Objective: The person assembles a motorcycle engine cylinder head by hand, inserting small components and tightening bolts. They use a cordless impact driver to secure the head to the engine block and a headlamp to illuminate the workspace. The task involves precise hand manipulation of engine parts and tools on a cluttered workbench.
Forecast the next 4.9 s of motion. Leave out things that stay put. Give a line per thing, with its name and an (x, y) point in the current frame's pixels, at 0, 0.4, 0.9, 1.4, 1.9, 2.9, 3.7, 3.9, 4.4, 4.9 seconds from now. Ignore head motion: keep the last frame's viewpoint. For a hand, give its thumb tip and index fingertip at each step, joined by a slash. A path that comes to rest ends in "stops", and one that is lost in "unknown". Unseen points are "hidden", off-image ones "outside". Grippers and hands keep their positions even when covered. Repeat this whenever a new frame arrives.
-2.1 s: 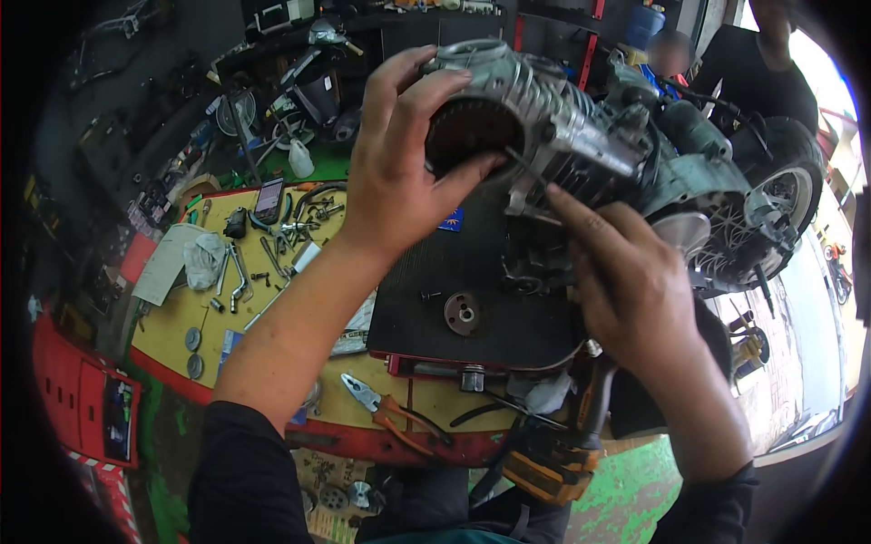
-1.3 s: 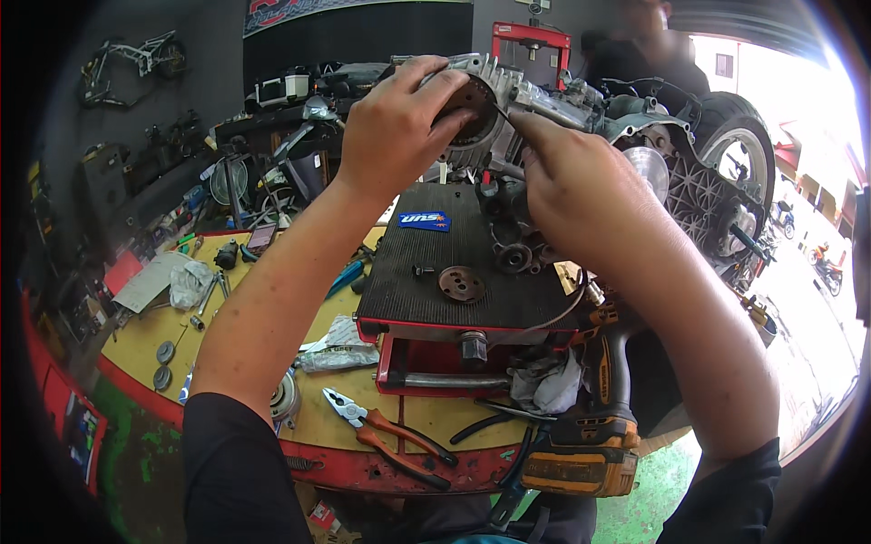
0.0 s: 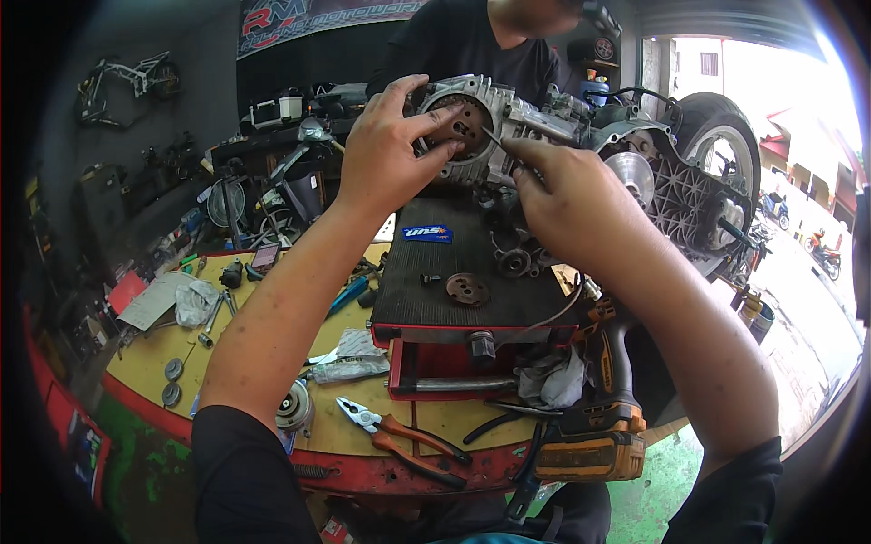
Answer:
thin metal screwdriver: (499, 143) (497, 151) (495, 147) (503, 136) (500, 135) (497, 176) (478, 165) (478, 164) (476, 164) (508, 145)
right hand: (525, 172)/(514, 150) (520, 180)/(512, 151) (526, 176)/(512, 148) (523, 153)/(511, 135) (519, 147)/(508, 132) (518, 191)/(501, 174) (508, 184)/(493, 170) (506, 184)/(490, 174) (500, 180)/(485, 167) (522, 170)/(503, 153)

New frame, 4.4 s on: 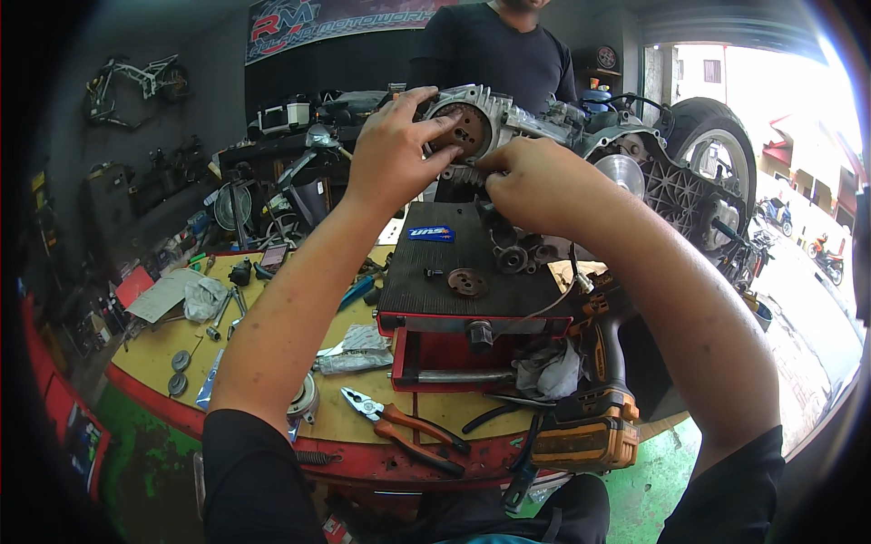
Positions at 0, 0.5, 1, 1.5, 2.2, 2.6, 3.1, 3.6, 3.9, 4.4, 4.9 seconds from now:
thin metal screwdriver: (478, 166) (508, 148) (506, 150) (496, 160) (480, 163) (489, 164) (494, 162) (486, 161) (489, 164) (487, 148) (472, 143)
left hand: (454, 150)/(454, 114) (458, 152)/(460, 113) (462, 151)/(458, 113) (467, 147)/(456, 114) (464, 146)/(457, 112) (473, 145)/(456, 115) (458, 154)/(455, 116) (462, 148)/(456, 111) (467, 151)/(458, 114) (472, 153)/(461, 117) (464, 151)/(456, 120)
right hand: (499, 181)/(487, 170) (519, 172)/(503, 156) (512, 169)/(498, 158) (531, 165)/(517, 160) (507, 175)/(494, 170) (521, 171)/(504, 165) (523, 168)/(507, 163) (518, 166)/(499, 163) (520, 171)/(502, 163) (519, 153)/(503, 155) (488, 154)/(472, 145)

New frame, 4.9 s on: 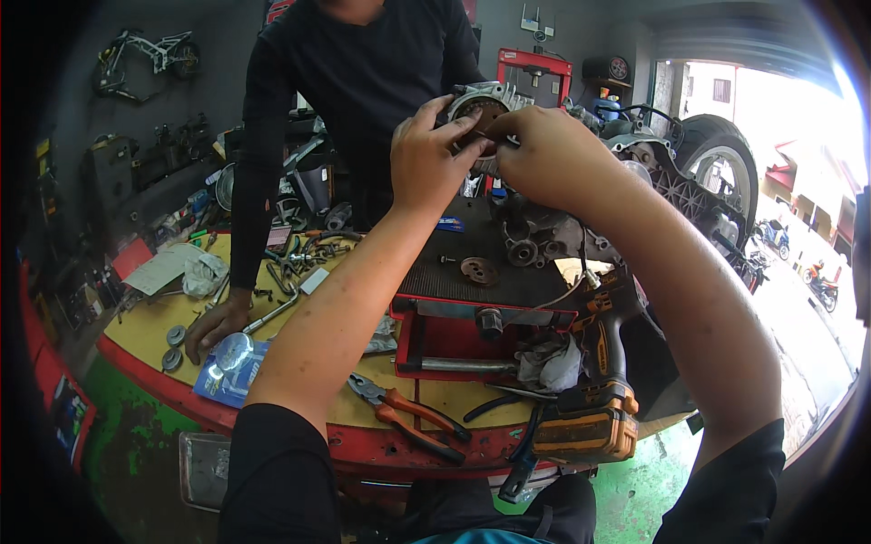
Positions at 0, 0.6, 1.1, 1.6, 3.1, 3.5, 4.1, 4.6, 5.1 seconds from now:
thin metal screwdriver: (493, 137) (504, 121) (503, 119) (495, 107) (503, 141) (517, 141) (508, 138) stops
left hand: (480, 145)/(476, 114) (478, 125)/(456, 94) (479, 124)/(458, 89) (477, 123)/(456, 90) (477, 119)/(469, 85) (468, 117)/(470, 88) (465, 111)/(466, 88) (464, 115)/(467, 88) (458, 122)/(466, 90)
right hand: (509, 149)/(492, 139) (511, 133)/(502, 126) (505, 131)/(505, 126) (504, 119)/(505, 111) (525, 166)/(514, 148) (539, 165)/(535, 149) (535, 171)/(537, 159) (537, 166)/(534, 152) (536, 165)/(533, 153)

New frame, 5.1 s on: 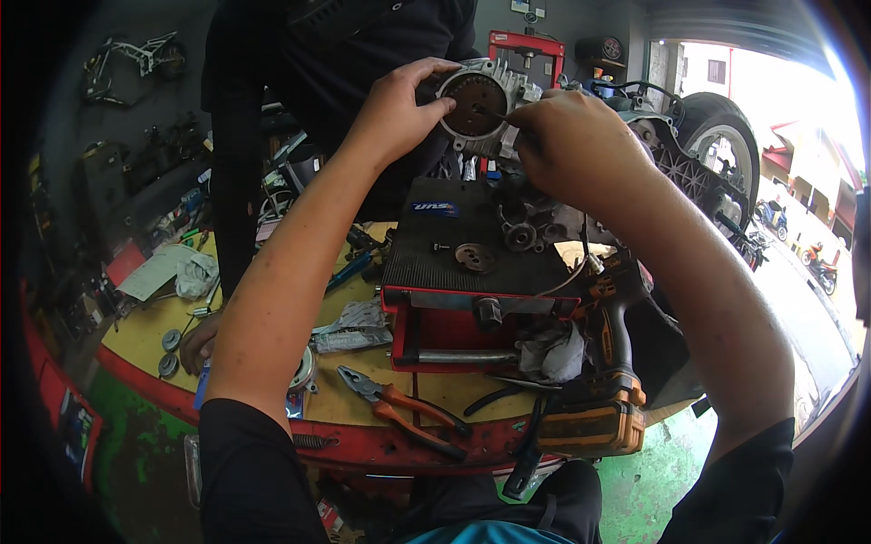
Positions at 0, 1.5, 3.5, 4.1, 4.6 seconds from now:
thin metal screwdriver: (504, 118) (504, 120) (490, 113) (481, 115) (483, 107)
left hand: (447, 103)/(454, 69) (463, 87)/(454, 65) (483, 120)/(430, 63) (472, 120)/(424, 66) (474, 120)/(425, 66)
right hand: (532, 144)/(528, 132) (533, 142)/(521, 127) (518, 119)/(503, 105) (501, 128)/(482, 113) (506, 124)/(480, 113)

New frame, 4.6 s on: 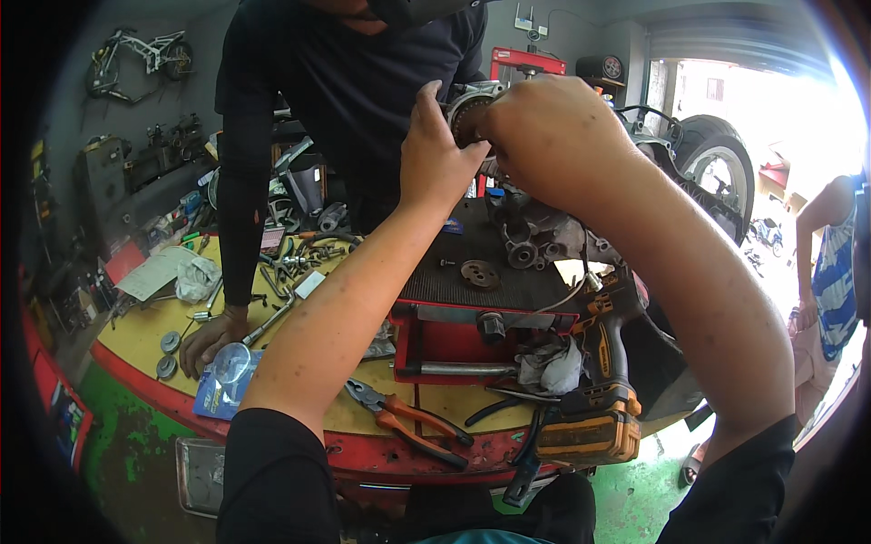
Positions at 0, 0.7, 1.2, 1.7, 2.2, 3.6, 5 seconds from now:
thin metal screwdriver: (493, 129) (497, 118) (507, 114) (521, 125) (530, 150) (537, 110) (490, 155)
left hand: (482, 139)/(437, 85) (485, 128)/(443, 80) (484, 128)/(453, 85) (483, 128)/(454, 86) (479, 125)/(452, 87) (469, 122)/(465, 79) (473, 123)/(483, 84)
right hand: (514, 146)/(490, 135) (515, 132)/(504, 127) (526, 124)/(543, 121) (545, 155)/(556, 134) (544, 154)/(534, 162) (540, 138)/(548, 118) (481, 163)/(479, 172)

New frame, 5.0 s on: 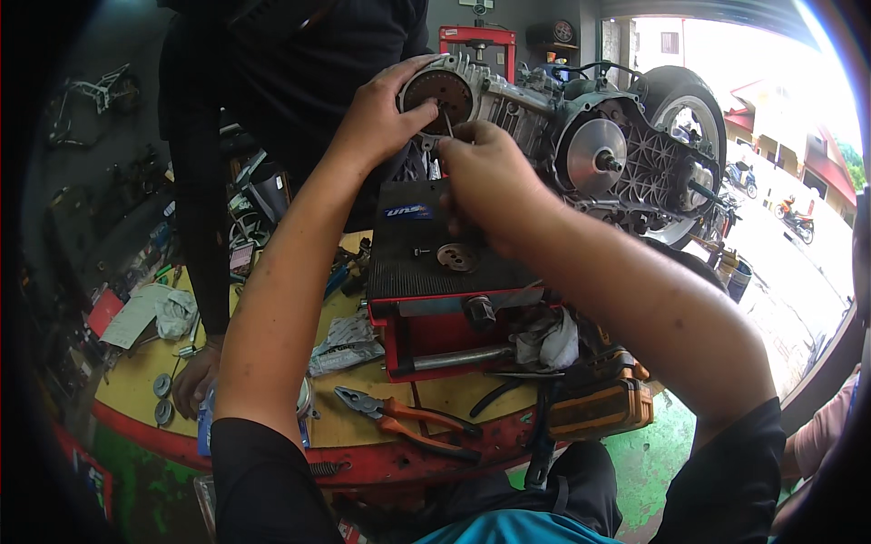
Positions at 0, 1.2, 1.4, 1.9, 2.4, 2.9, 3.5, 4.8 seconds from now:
thin metal screwdriver: (450, 132) (458, 117) (453, 109) (493, 104) (473, 61) (459, 47) stops
left hand: (428, 102)/(434, 60) (437, 104)/(434, 62) (436, 106)/(434, 66) (430, 103)/(430, 61) (426, 103)/(429, 64) (426, 101)/(431, 63) (427, 102)/(429, 63) (426, 109)/(400, 73)
right hand: (442, 142)/(441, 151) (459, 145)/(449, 138) (475, 143)/(459, 131) (497, 124)/(490, 94) (467, 100)/(493, 69) (453, 100)/(482, 63) (463, 105)/(476, 60) (451, 103)/(475, 65)

